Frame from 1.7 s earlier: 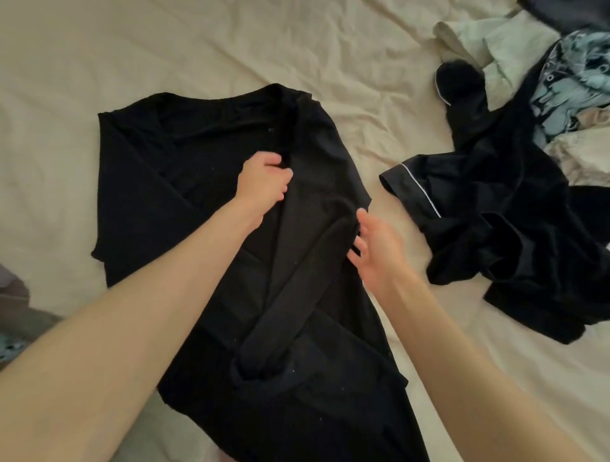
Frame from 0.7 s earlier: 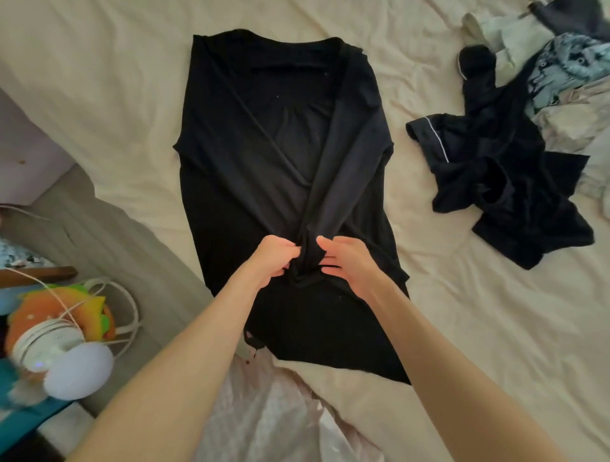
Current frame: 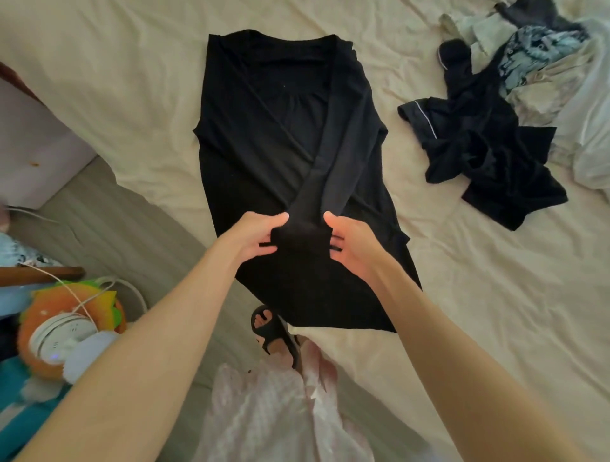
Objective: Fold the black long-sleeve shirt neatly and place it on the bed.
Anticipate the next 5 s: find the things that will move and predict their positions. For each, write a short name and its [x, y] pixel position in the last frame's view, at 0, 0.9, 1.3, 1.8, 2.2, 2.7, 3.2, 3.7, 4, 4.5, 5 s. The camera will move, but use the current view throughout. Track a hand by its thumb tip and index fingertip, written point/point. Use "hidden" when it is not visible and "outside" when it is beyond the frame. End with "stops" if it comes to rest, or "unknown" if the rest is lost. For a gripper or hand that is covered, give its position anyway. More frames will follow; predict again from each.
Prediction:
black long-sleeve shirt: [295, 181] [296, 181] [296, 181] [302, 176] [299, 179] [300, 183] [304, 179] [299, 170] [299, 170] [301, 187] [302, 192]
left hand: [290, 214]/[280, 218] [254, 221]/[255, 211] [292, 157]/[295, 148] [326, 103]/[323, 104] [345, 79]/[342, 85] [344, 64]/[337, 66] [334, 73]/[330, 59] [277, 222]/[263, 214] [254, 276]/[248, 276] [235, 255]/[221, 255] [241, 300]/[235, 295]
right hand: [320, 215]/[319, 220] [338, 228]/[333, 228] [372, 170]/[370, 179] [385, 123]/[381, 119] [381, 125]/[373, 136] [384, 127]/[375, 135] [389, 137]/[386, 141] [371, 230]/[380, 211] [357, 261]/[367, 235] [367, 293]/[375, 274] [403, 299]/[407, 303]

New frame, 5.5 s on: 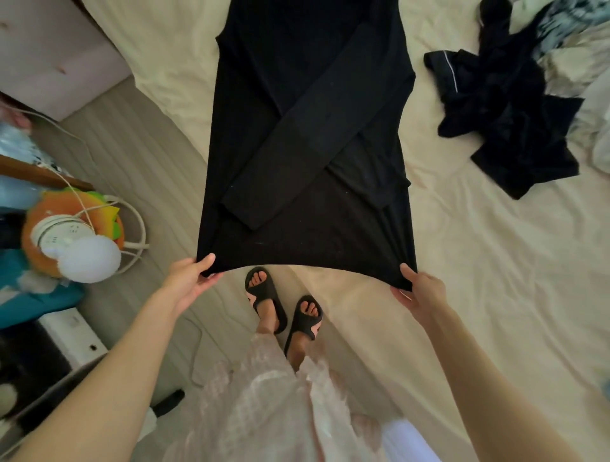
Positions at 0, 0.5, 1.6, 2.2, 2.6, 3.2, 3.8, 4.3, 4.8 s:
black long-sleeve shirt: [313, 129] [322, 173] [321, 80] [318, 90] [319, 91] [320, 94] [320, 94] [323, 92] [354, 52]
left hand: [214, 258]/[216, 259] [208, 311]/[206, 313] outside [239, 123]/[229, 132] [209, 112]/[205, 120] [270, 3]/[278, 7] [236, 45]/[218, 29] [237, 124]/[236, 134] [337, 20]/[327, 16]
right hand: [399, 268]/[401, 273] [435, 315]/[437, 319] outside [408, 133]/[406, 143] [438, 142]/[434, 149] [400, 33]/[397, 46] [371, 64]/[379, 45] [307, 136]/[315, 115] [393, 81]/[378, 86]

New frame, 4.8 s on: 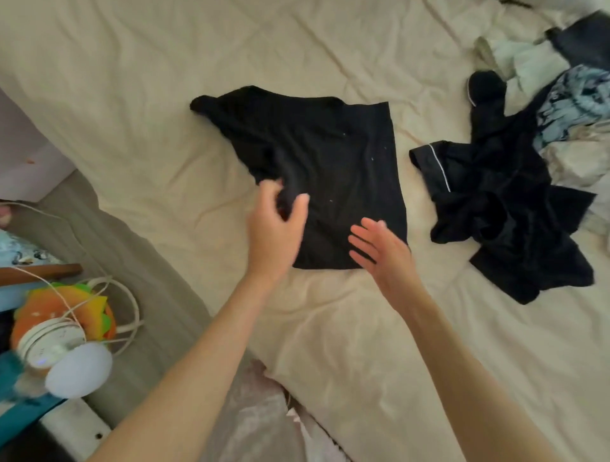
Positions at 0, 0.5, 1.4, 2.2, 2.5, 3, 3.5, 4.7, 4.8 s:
black long-sleeve shirt: [329, 176] [340, 179] [343, 178] [359, 222] [361, 227] [362, 277] [359, 224] [351, 223] [352, 223]
left hand: [301, 194]/[289, 190] [320, 261]/[314, 231] [319, 271]/[335, 242] [331, 329]/[335, 300] [324, 308]/[308, 290] [326, 351]/[314, 350] [318, 201]/[311, 193] [324, 203]/[316, 207] [327, 206]/[318, 207]
right hand: [374, 222]/[359, 220] [381, 236]/[387, 230] [397, 246]/[401, 251] [411, 313]/[417, 319] [408, 315]/[412, 320] [430, 359]/[435, 365] [438, 208]/[428, 205] [400, 216]/[404, 224] [398, 220]/[404, 224]

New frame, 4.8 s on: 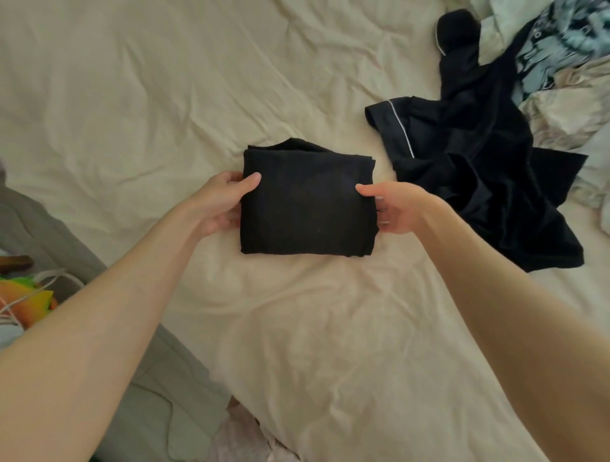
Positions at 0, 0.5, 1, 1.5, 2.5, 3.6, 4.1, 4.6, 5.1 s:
black long-sleeve shirt: [308, 200] [316, 234] outside outside outside outside outside outside outside
left hand: [259, 173]/[255, 176] [248, 205]/[244, 200] outside unknown
right hand: [349, 190]/[361, 197] [377, 225]/[384, 221] outside unknown

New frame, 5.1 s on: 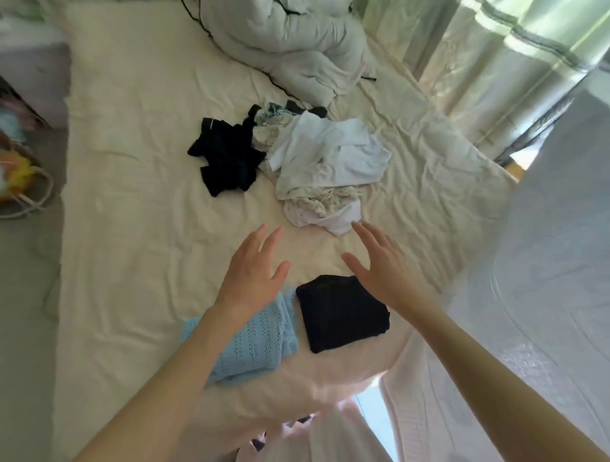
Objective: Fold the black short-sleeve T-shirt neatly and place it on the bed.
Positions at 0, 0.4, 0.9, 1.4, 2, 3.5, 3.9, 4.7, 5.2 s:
black printed short-sleeve T-shirt: [231, 167] [231, 167] [231, 167] [231, 167] [231, 167] [231, 167] [235, 165] [123, 81] outside
left hand: [287, 258]/[277, 225] [43, 296]/[21, 238] outside unknown
right hand: [344, 252]/[354, 220] [128, 266]/[142, 196] outside outside outside [105, 74]/[131, 66] [197, 126]/[213, 135] [103, 10]/[97, 8] outside

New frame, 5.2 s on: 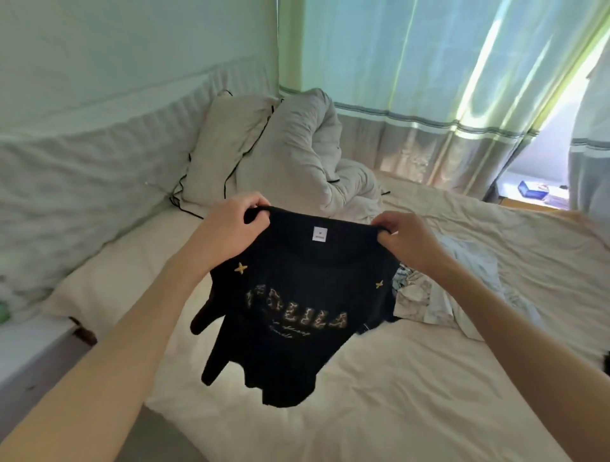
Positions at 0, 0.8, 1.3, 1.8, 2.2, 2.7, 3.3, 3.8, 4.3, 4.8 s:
black printed short-sleeve T-shirt: [295, 305] [283, 322] [285, 359] [308, 437] outside outside outside [285, 390] [284, 367] [280, 365]
left hand: [269, 210]/[273, 212] [219, 271]/[216, 264] [214, 321]/[217, 316] [204, 391]/[215, 399] outside outside outside [214, 315]/[212, 317] [211, 335]/[203, 326] [217, 339]/[216, 342]
right hand: [382, 233]/[366, 231] [347, 249]/[349, 254] [353, 288]/[346, 289] [380, 360]/[376, 362] [450, 425]/[454, 446] [429, 445]/[429, 456] [405, 414]/[403, 418] [313, 292]/[327, 294] [286, 315]/[287, 302] [246, 350]/[240, 336]

